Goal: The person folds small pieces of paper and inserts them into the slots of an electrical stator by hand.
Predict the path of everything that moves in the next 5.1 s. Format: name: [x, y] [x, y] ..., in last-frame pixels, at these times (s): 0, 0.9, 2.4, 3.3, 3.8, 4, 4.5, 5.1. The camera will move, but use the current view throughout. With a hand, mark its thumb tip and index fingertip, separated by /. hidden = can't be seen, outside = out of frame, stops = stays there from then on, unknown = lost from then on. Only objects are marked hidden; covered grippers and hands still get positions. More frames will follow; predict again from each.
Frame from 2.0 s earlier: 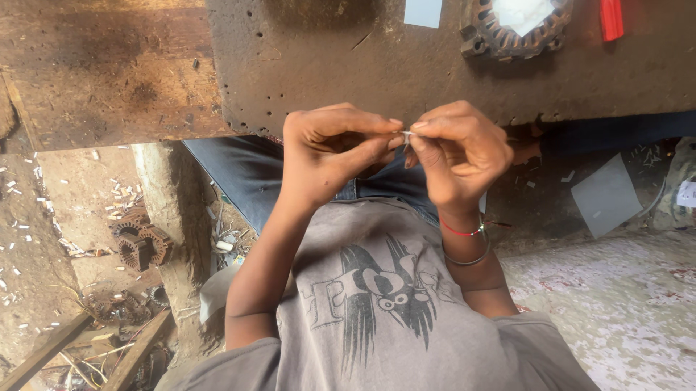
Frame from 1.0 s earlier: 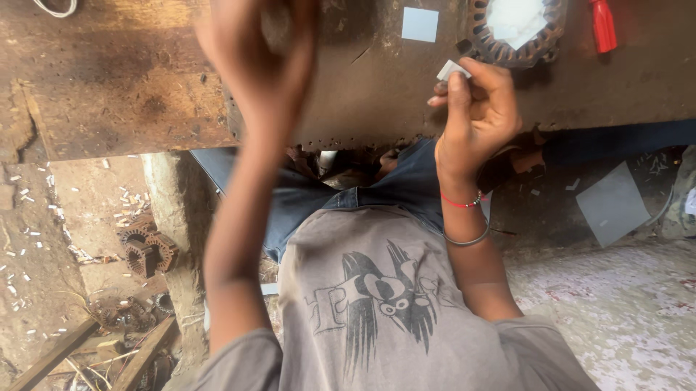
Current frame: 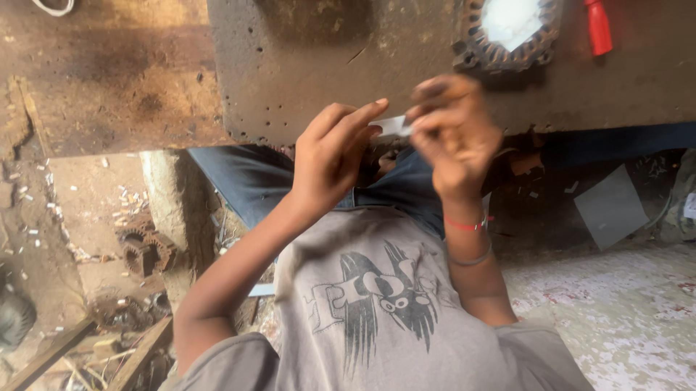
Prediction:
small folded white paper strip: [409, 128] [410, 123] [407, 132] [460, 82] [490, 85] [491, 85] [439, 112] [403, 119]
small white paper square: [389, 126] [399, 133] [397, 140] hidden hidden hidden hidden hidden
small white paper square: hidden hidden hidden hidden hidden hidden [443, 70] [394, 132]
left hand: [361, 141]/[380, 113] [385, 132]/[394, 112] [385, 139]/[389, 129] unknown
right hand: [423, 124]/[423, 118] [410, 129]/[413, 117] [409, 135]/[408, 134] [458, 86]/[468, 71] [486, 91]/[507, 78] [487, 91]/[508, 80] [446, 113]/[453, 108] [406, 124]/[410, 115]

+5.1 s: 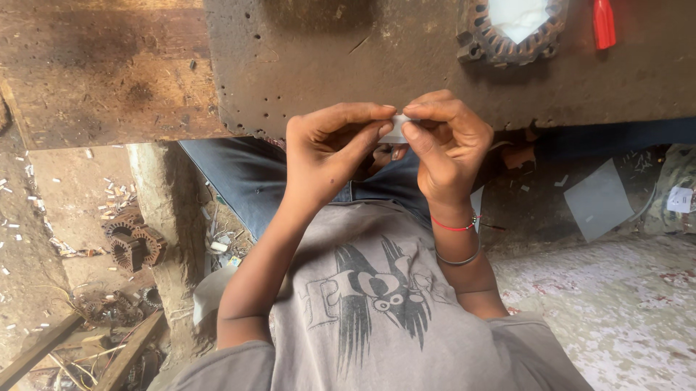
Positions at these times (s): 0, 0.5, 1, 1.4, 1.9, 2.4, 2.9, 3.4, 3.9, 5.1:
small folded white paper strip: [405, 118] [398, 127] [394, 143] [397, 139] [427, 82] [470, 92] [461, 94] [428, 117] [419, 128] hidden
small white paper square: [395, 131] [385, 139] [387, 146] [389, 144] [363, 57] hidden hidden hidden hidden hidden
small white paper square: hidden hidden hidden hidden hidden hidden hidden [412, 127] [404, 139] [392, 124]
left hand: [380, 128]/[385, 112] [371, 136]/[379, 119] [372, 148]/[374, 136] [374, 145]/[372, 136] [328, 72]/[333, 61] [453, 12]/[472, 1] [474, 18]/outside [399, 125]/[408, 103] [393, 139]/[398, 120] [375, 129]/[374, 107]
right hand: [407, 124]/[411, 115] [400, 132]/[399, 123] [397, 142]/[396, 137] [406, 136]/[396, 138] [424, 90]/[426, 81] [465, 101]/[491, 77] [461, 101]/[476, 88] [423, 125]/[432, 109] [416, 132]/[420, 122] [402, 127]/[401, 117]

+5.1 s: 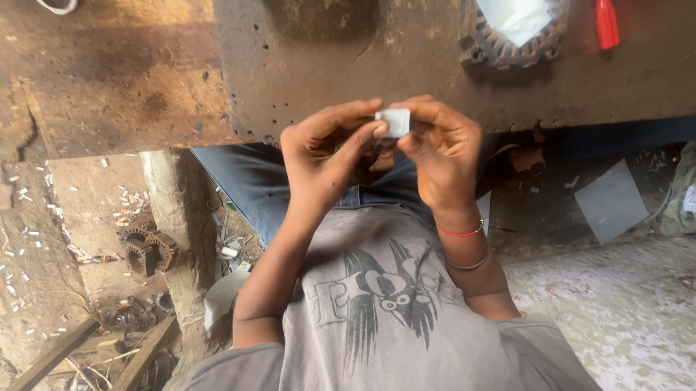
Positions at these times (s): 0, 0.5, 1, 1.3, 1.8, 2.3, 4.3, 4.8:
small folded white paper strip: hidden [440, 77] [448, 90] [446, 92] [409, 118] [411, 123] [446, 92] [441, 95]
small white paper square: hidden hidden hidden [448, 73] [400, 130] [396, 138] hidden hidden
right hand: [403, 126]/[402, 116] [445, 82]/[448, 73] [453, 95]/[458, 85] [451, 97]/[456, 90] [412, 124]/[420, 112] [406, 128]/[412, 116] [453, 83]/[458, 69] [448, 97]/[452, 88]

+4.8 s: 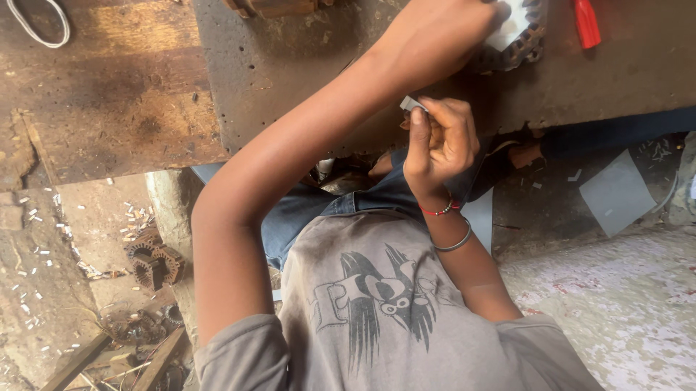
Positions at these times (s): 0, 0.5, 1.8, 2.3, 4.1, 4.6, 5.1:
small folded white paper strip: [413, 105] [414, 104] [385, 149] [379, 160] [416, 107] [419, 106] [405, 133]
small white paper square: hidden hidden hidden hidden hidden [367, 112] [361, 148]
left hand: [474, 30]/[479, 21] [440, 4]/[442, 1] [363, 162]/[365, 135] [363, 167]/[360, 153] [406, 11]/[402, 2] [367, 158]/[369, 118] [352, 167]/[360, 137]
right hand: [421, 107]/[424, 98] [422, 109]/[425, 100] [392, 149]/[394, 144] [407, 149]/[384, 149] [421, 112]/[425, 103] [422, 105]/[431, 90] [407, 138]/[410, 132]

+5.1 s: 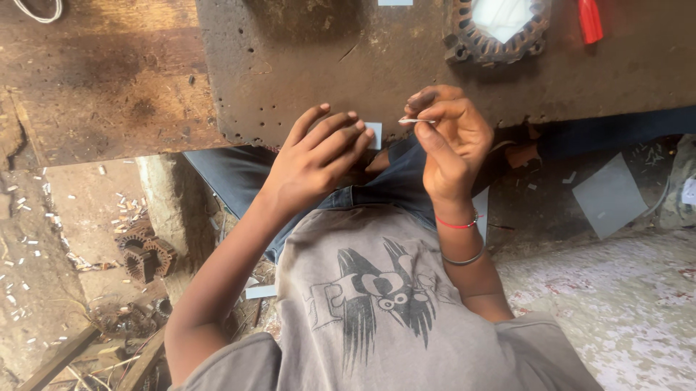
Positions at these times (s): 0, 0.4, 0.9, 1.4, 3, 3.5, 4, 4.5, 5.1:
small folded white paper strip: [416, 121] [397, 127] [401, 131] [403, 145] [431, 85] [433, 88] [409, 120] [402, 128] [402, 133]
small white paper square: [371, 135] [386, 135] [389, 140] [392, 152] hidden hidden hidden hidden hidden
small white paper square: [395, 2] [395, 2] [395, 2] [395, 2] [395, 2] [383, 114] [398, 129] [391, 140] [391, 141]
left hand: [360, 155]/[370, 123] [374, 135]/[378, 116] [378, 142]/[382, 125] [378, 160]/[383, 138] outside [373, 151]/[384, 119] [386, 135]/[387, 112] [380, 140]/[387, 121] [383, 145]/[386, 119]
right hand: [419, 126]/[422, 119] [396, 139]/[403, 121] [400, 137]/[403, 124] [403, 144]/[406, 140] [435, 88]/[440, 77] [437, 95]/[445, 82] [407, 131]/[413, 114] [404, 133]/[406, 120] [405, 133]/[410, 127]

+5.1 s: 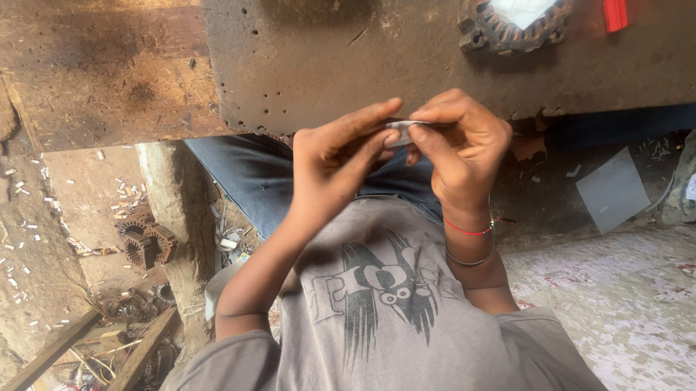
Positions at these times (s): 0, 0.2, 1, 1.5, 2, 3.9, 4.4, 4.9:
small folded white paper strip: [411, 124] [411, 138] [416, 144] [408, 140] [415, 131] [476, 77] [476, 75] [464, 75]
small white paper square: [399, 134] [401, 145] [405, 146] [406, 144] [409, 144] hidden hidden hidden
left hand: [390, 137]/[394, 109] [387, 153]/[395, 128] [394, 155]/[393, 142] [390, 146]/[383, 135] [395, 147]/[392, 137] [510, 11]/outside unknown
right hand: [414, 124]/[419, 118] [414, 134]/[421, 131] [416, 140]/[422, 140] [435, 132]/[414, 134] [423, 132]/[419, 132] [487, 64]/[498, 50] [485, 65]/[496, 50] [470, 80]/[476, 69]

